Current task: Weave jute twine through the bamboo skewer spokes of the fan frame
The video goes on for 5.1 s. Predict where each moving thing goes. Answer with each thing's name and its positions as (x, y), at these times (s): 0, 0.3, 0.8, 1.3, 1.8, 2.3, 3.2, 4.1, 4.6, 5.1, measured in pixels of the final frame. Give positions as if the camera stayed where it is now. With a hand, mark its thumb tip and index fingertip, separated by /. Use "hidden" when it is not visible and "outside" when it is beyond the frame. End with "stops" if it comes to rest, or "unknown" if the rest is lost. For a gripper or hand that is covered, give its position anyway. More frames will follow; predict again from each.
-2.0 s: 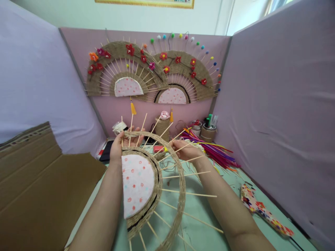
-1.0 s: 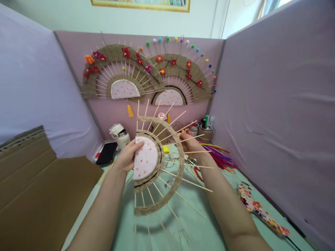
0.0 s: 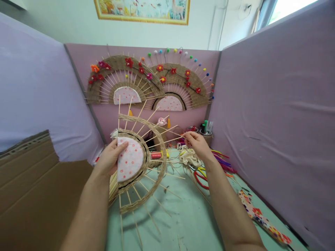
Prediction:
semicircular fan frame with bamboo spokes: (143, 159) (143, 159) (141, 154) (140, 151) (138, 151) (135, 151) (134, 146) (139, 145) (134, 144) (129, 141)
jute twine strand: (181, 136) (182, 137) (177, 139) (172, 145) (175, 143) (176, 141) (178, 138) (171, 147) (174, 146) (176, 144)
left hand: (131, 144)/(129, 142) (130, 143)/(128, 141) (124, 140)/(124, 137) (122, 139)/(122, 136) (120, 140)/(119, 136) (117, 140)/(118, 136) (114, 138)/(113, 134) (121, 140)/(119, 137) (116, 139)/(113, 136) (111, 138)/(107, 135)
right hand: (185, 133)/(183, 137) (186, 132)/(184, 138) (179, 139)/(176, 137) (174, 146)/(171, 143) (179, 145)/(175, 143) (182, 144)/(177, 142) (182, 141)/(180, 138) (173, 149)/(168, 146) (176, 147)/(173, 146) (178, 144)/(176, 144)

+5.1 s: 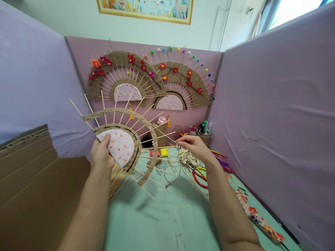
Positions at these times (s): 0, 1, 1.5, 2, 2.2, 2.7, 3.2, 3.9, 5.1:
semicircular fan frame with bamboo spokes: (129, 138) (139, 139) (140, 138) (143, 132) (145, 131) (131, 126) (126, 125) stops
jute twine strand: (176, 143) (171, 153) (169, 148) (177, 143) (180, 142) (179, 137) (183, 136) (177, 146) (181, 149)
left hand: (111, 135)/(107, 132) (120, 137)/(119, 135) (131, 141)/(129, 136) (139, 140)/(133, 134) (142, 141)/(136, 133) (130, 138)/(122, 130) (127, 137)/(116, 130) stops
right hand: (178, 143)/(176, 143) (166, 155)/(164, 154) (165, 147)/(162, 138) (172, 142)/(170, 132) (174, 141)/(172, 131) (182, 138)/(179, 136) (187, 137)/(183, 137) (178, 147)/(178, 148) (183, 150)/(182, 151)

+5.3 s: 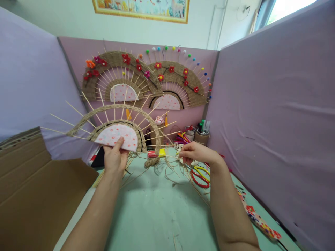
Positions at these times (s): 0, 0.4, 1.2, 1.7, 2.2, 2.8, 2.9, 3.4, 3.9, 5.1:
semicircular fan frame with bamboo spokes: (120, 128) (120, 128) (124, 126) (128, 126) (128, 126) (132, 128) (134, 128) (128, 129) (127, 130) (123, 130)
jute twine strand: (179, 155) (168, 163) (154, 163) (162, 171) (162, 171) (162, 171) (162, 171) (162, 171) (171, 156) (160, 157)
floral-patterned glue gun: (253, 213) (253, 213) (253, 213) (253, 213) (245, 201) (247, 202) (244, 200) (251, 209) stops
left hand: (124, 138)/(111, 132) (124, 138)/(111, 133) (129, 138)/(125, 132) (129, 137)/(126, 132) (130, 137)/(126, 132) (133, 138)/(131, 133) (135, 138)/(132, 132) (128, 138)/(126, 131) (126, 139)/(123, 132) (126, 139)/(121, 133)
right hand: (178, 154)/(181, 160) (169, 163)/(176, 169) (154, 163)/(157, 165) (190, 186)/(189, 174) (257, 213)/(252, 206) (256, 214)/(252, 201) (237, 201)/(236, 191) (162, 179)/(152, 166) (170, 151)/(172, 159) (157, 151)/(158, 155)

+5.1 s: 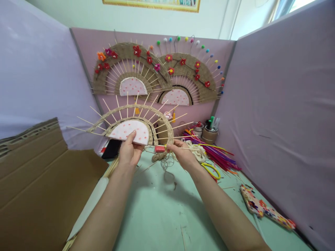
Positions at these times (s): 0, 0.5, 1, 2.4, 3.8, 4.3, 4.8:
semicircular fan frame with bamboo spokes: (134, 123) (133, 123) (133, 123) (136, 123) (138, 124) (135, 124) (143, 125)
jute twine strand: (168, 152) (168, 153) (168, 153) (184, 146) (194, 147) (197, 150) (180, 150)
left hand: (136, 132)/(131, 127) (135, 132)/(131, 127) (135, 132)/(131, 126) (135, 132)/(131, 124) (138, 133)/(136, 126) (136, 132)/(132, 125) (143, 134)/(141, 128)
right hand: (167, 145)/(168, 149) (167, 146)/(168, 151) (166, 148)/(167, 154) (186, 146)/(188, 152) (198, 145)/(198, 152) (202, 150)/(204, 158) (178, 145)/(180, 151)

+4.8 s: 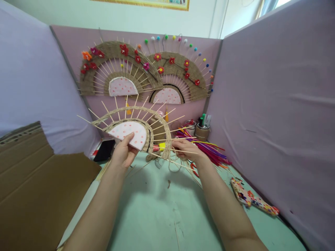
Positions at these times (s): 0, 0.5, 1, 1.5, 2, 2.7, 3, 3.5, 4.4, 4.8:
semicircular fan frame with bamboo spokes: (133, 125) (133, 126) (128, 126) (127, 125) (132, 126) (133, 126) (137, 127) (136, 126) (147, 134) (144, 136)
jute twine strand: (173, 149) (172, 151) (176, 144) (167, 149) (172, 143) (174, 141) (179, 138) (195, 134) (181, 133) (186, 133)
left hand: (134, 134)/(131, 129) (134, 135)/(130, 128) (131, 134)/(126, 128) (130, 134)/(126, 129) (132, 134)/(129, 129) (133, 134)/(130, 128) (135, 135)/(133, 128) (133, 136)/(131, 128) (139, 140)/(140, 132) (136, 141)/(138, 134)
right hand: (169, 143)/(172, 149) (165, 147)/(162, 148) (178, 151)/(182, 148) (166, 149)/(168, 150) (169, 142)/(174, 144) (175, 137)/(175, 139) (180, 137)/(183, 137) (198, 132)/(202, 131) (183, 132)/(186, 130) (188, 132)/(191, 130)

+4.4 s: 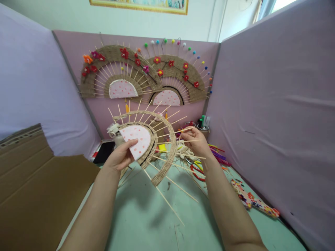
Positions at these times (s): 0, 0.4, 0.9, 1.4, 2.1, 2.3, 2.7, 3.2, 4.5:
semicircular fan frame with bamboo spokes: (147, 135) (143, 137) (144, 142) (151, 147) (142, 148) (142, 152) (146, 156) (151, 160) (145, 161)
jute twine strand: (181, 135) (186, 135) (188, 135) (180, 137) (188, 136) (189, 136) (187, 135) (179, 139) (187, 137)
left hand: (138, 142)/(139, 133) (135, 142)/(138, 136) (132, 145)/(135, 138) (139, 148)/(143, 142) (130, 150)/(133, 146) (129, 152)/(132, 148) (132, 154)/(136, 150) (138, 156)/(143, 151) (135, 156)/(139, 150)
right hand: (182, 134)/(185, 132) (187, 134)/(190, 131) (191, 134)/(193, 132) (179, 136)/(183, 134) (191, 133)/(192, 131) (191, 134)/(193, 130) (188, 137)/(189, 133) (178, 140)/(180, 136) (191, 138)/(190, 133)

